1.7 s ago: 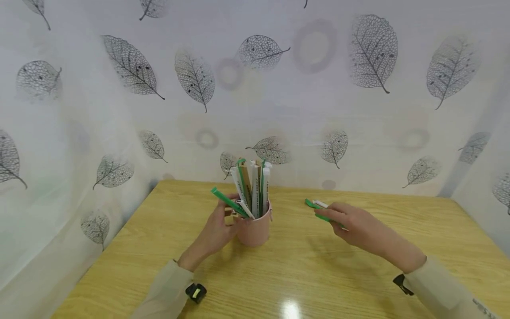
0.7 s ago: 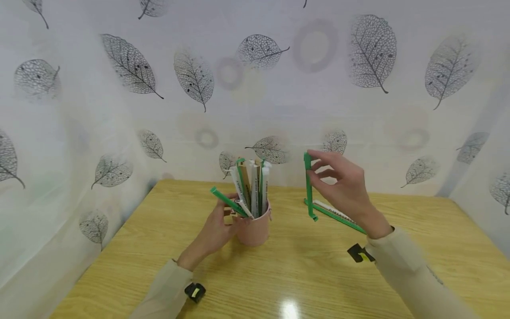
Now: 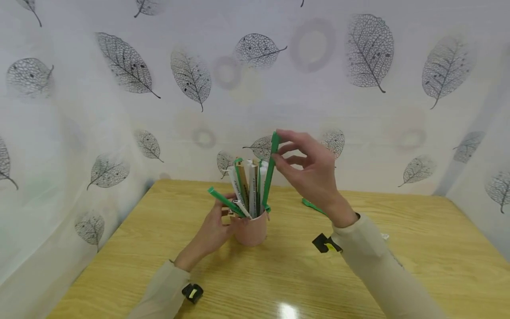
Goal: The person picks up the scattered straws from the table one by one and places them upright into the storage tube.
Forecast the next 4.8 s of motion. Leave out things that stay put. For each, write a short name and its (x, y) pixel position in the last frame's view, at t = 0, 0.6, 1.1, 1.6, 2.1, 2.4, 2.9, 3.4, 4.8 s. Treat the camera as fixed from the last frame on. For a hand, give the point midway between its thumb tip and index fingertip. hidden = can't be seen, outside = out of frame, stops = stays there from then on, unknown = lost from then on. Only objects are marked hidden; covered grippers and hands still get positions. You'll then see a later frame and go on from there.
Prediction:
green wrapped straw: (269, 173) (265, 185) (262, 198) (260, 201) (257, 205) stops
green wrapped straw: (320, 210) (320, 210) (320, 210) (320, 210) (320, 210) (320, 210) (320, 210) (315, 209) (302, 186)
right hand: (276, 148) (267, 163) (259, 185) (260, 189) (285, 181) (302, 197) (311, 206) (309, 205) (300, 163)

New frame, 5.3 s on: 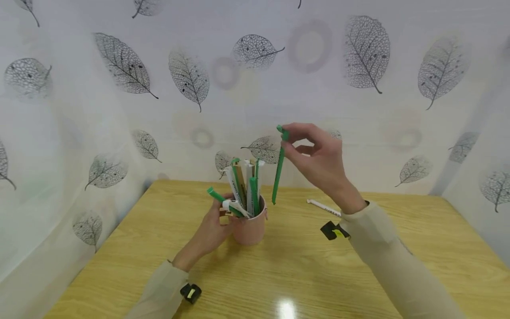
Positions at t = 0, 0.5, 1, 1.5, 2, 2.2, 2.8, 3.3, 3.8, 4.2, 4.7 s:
green wrapped straw: (280, 166) (264, 180) (260, 195) (261, 200) (260, 191) stops
white wrapped straw: (339, 214) (339, 214) (339, 214) (339, 214) (339, 214) (339, 214) (339, 214) (319, 205) (324, 198) (321, 197) (287, 169)
right hand: (283, 139) (267, 151) (260, 172) (259, 182) (273, 176) (293, 180) (320, 204) (316, 205) (317, 192) (310, 168) (295, 143)

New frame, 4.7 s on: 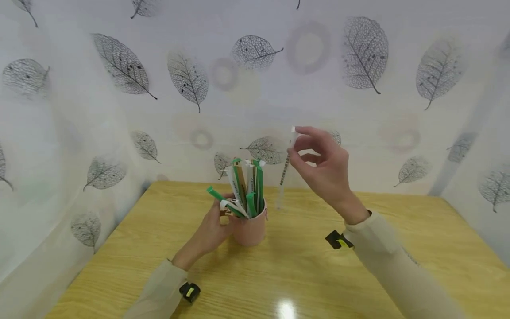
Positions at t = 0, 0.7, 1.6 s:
white wrapped straw: (285, 169) (264, 185) (259, 203)
right hand: (294, 143) (269, 162) (262, 188)

